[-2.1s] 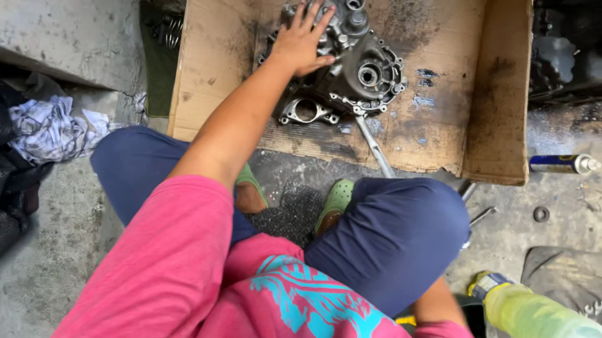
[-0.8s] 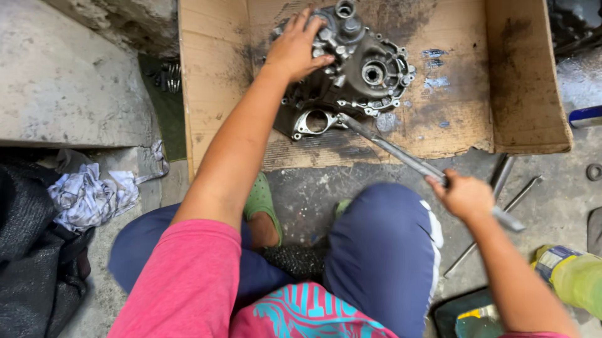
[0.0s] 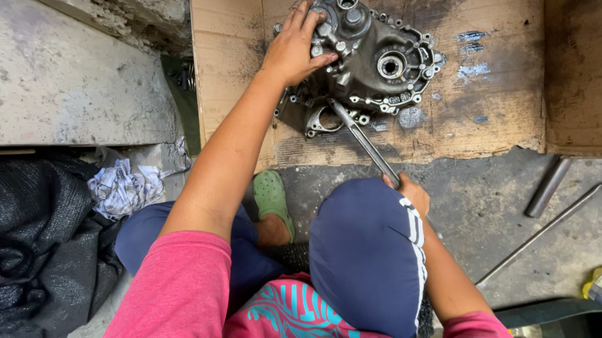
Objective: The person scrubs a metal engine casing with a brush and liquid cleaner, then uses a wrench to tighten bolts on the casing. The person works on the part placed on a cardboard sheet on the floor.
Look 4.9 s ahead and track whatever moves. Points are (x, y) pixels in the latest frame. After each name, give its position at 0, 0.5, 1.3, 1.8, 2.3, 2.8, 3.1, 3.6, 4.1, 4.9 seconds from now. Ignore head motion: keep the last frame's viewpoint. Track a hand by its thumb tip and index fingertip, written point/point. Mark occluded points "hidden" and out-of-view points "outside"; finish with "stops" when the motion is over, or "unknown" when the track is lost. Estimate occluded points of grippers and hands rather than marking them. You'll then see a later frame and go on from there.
short grooved steel pry bar: (386, 169) (369, 166) (387, 162) (381, 161) (376, 162) (375, 163) (377, 162) (372, 164) (370, 163) (392, 171)
left hand: (335, 58)/(321, 13) (334, 59)/(321, 18) (338, 58)/(323, 13) (337, 57)/(321, 16) (336, 58)/(321, 16) (336, 54)/(318, 7) (267, 65)/(272, 73) (272, 77)/(294, 93) (269, 76)/(293, 87) (273, 73)/(297, 84)
right hand: (382, 178)/(397, 186) (367, 179)/(379, 181) (382, 169)/(396, 171) (375, 163)/(390, 164) (375, 173)/(387, 180) (371, 167)/(386, 166) (375, 168)/(388, 167) (374, 174)/(385, 177) (369, 168)/(383, 169) (388, 192)/(399, 195)

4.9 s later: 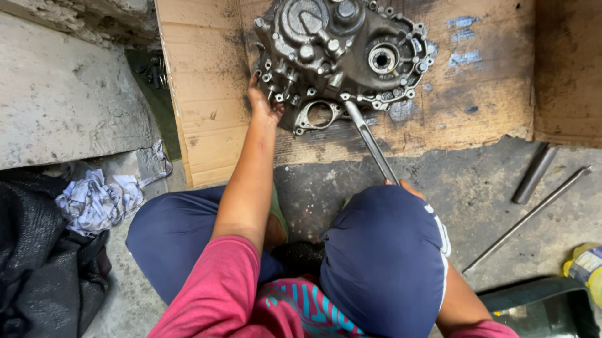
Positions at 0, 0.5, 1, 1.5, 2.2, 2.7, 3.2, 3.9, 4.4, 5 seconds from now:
short grooved steel pry bar: (384, 166) (382, 164) (385, 165) (385, 165) (384, 166) (392, 163) (381, 164) (398, 163) (401, 159) (403, 159)
left hand: (253, 65)/(279, 76) (251, 62)/(277, 72) (253, 56)/(277, 61) (269, 53)/(285, 75) (264, 56)/(282, 71) (268, 52)/(286, 70) (265, 57)/(283, 72) (268, 59)/(284, 72) (271, 57)/(286, 72) (269, 48)/(280, 64)
right hand: (381, 188)/(391, 190) (381, 186)/(395, 184) (383, 175)/(396, 175) (379, 189)/(390, 192) (372, 193)/(381, 199) (392, 168)/(402, 176) (374, 156)/(385, 158) (393, 164)/(403, 168) (404, 167)/(410, 178) (410, 165)/(415, 173)

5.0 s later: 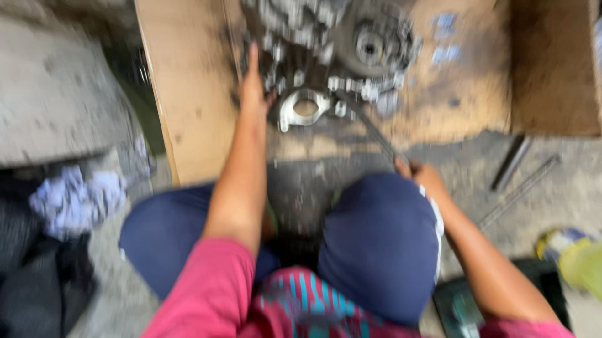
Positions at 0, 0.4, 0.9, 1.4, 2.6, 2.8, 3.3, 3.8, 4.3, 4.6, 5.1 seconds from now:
short grooved steel pry bar: (389, 152) (387, 161) (387, 163) (386, 158) (374, 153) (373, 156) (375, 155) (370, 154) stops
left hand: (255, 41)/(266, 58) (252, 53)/(265, 71) (253, 54)/(267, 70) (252, 50)/(266, 68) (250, 50)/(264, 67) (251, 50)/(264, 68) (254, 46)/(268, 65) (254, 51)/(264, 71) (249, 49)/(259, 66) (248, 50)/(261, 62) (252, 49)/(263, 69)
right hand: (396, 158)/(402, 166) (387, 170)/(392, 182) (394, 181)/(401, 190) (384, 163)/(396, 170) (368, 153)/(379, 161) (368, 153)/(379, 162) (371, 157)/(384, 155) (368, 167)/(380, 165) (367, 156)/(380, 158) (366, 155)/(379, 156) (371, 165)/(380, 170)

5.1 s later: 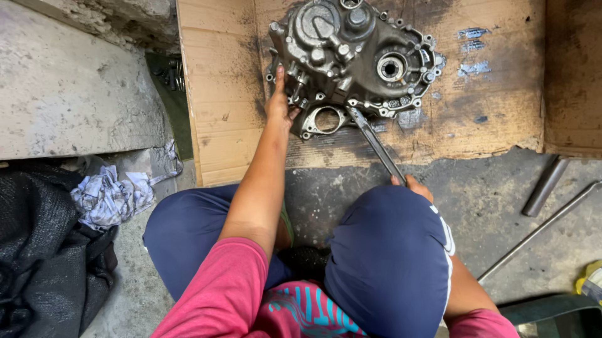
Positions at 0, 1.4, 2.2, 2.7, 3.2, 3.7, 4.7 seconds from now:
short grooved steel pry bar: (391, 168) (405, 169) (402, 168) (403, 170) (347, 155) (337, 139) (348, 144)
left hand: (281, 62)/(290, 80) (346, 62)/outside (345, 140)/(337, 119) (325, 145)/(314, 131) (283, 146)/(272, 138) (284, 145)/(275, 140) (286, 122)/(284, 122)
right hand: (391, 177)/(401, 184) (393, 167)/(406, 171) (391, 167)/(406, 169) (401, 187)/(413, 187) (368, 178)/(382, 175) (330, 130)/(347, 129) (355, 138)/(371, 161)

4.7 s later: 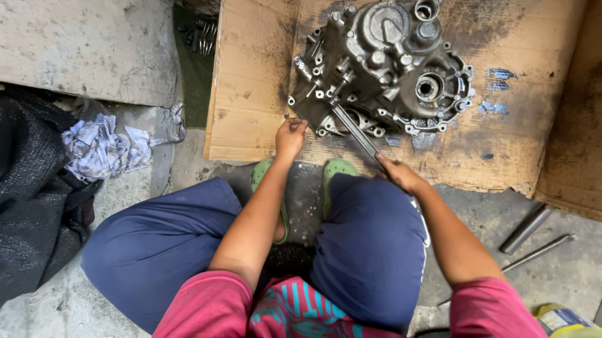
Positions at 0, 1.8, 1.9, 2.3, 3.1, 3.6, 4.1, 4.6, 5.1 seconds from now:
short grooved steel pry bar: (373, 152) (385, 158) (385, 158) (380, 147) (384, 148) (359, 155) stops
long flat steel pry bar: (513, 266) (513, 266) (513, 266) (513, 266) (513, 266) (517, 277) (519, 276) (522, 304) (480, 215)
left hand: (309, 113)/(306, 113) outside (330, 2)/(322, 4) (323, 48)/(312, 53) (360, 126)/(394, 145) (346, 130)/(372, 157) (347, 128)/(373, 154) (344, 129)/(368, 155) (349, 131)/(372, 155)

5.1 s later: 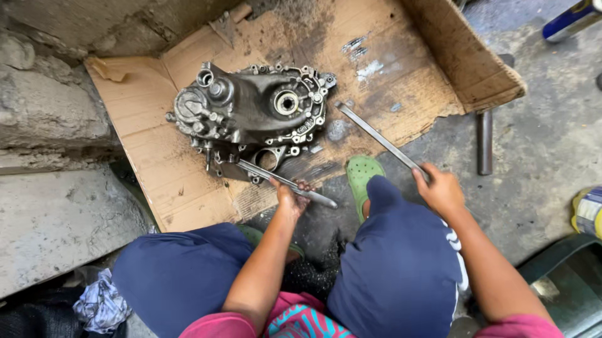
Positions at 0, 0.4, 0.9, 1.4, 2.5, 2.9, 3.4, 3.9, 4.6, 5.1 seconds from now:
short grooved steel pry bar: (287, 185) (284, 190) stops
long flat steel pry bar: (412, 166) (407, 161) (393, 158) (398, 154) (387, 158) (421, 174) (410, 167) (412, 170) (385, 162) (404, 161)
left hand: (267, 173)/(297, 179) (264, 184)/(293, 192) stops
right hand: (415, 171)/(421, 168) (408, 164)/(413, 163) (394, 156)/(398, 156) (398, 155)/(404, 152) (382, 152)/(391, 154) (421, 179)/(431, 178) (409, 164)/(415, 167) (406, 164)/(414, 166) (380, 153)/(385, 156) (392, 152)/(403, 157)

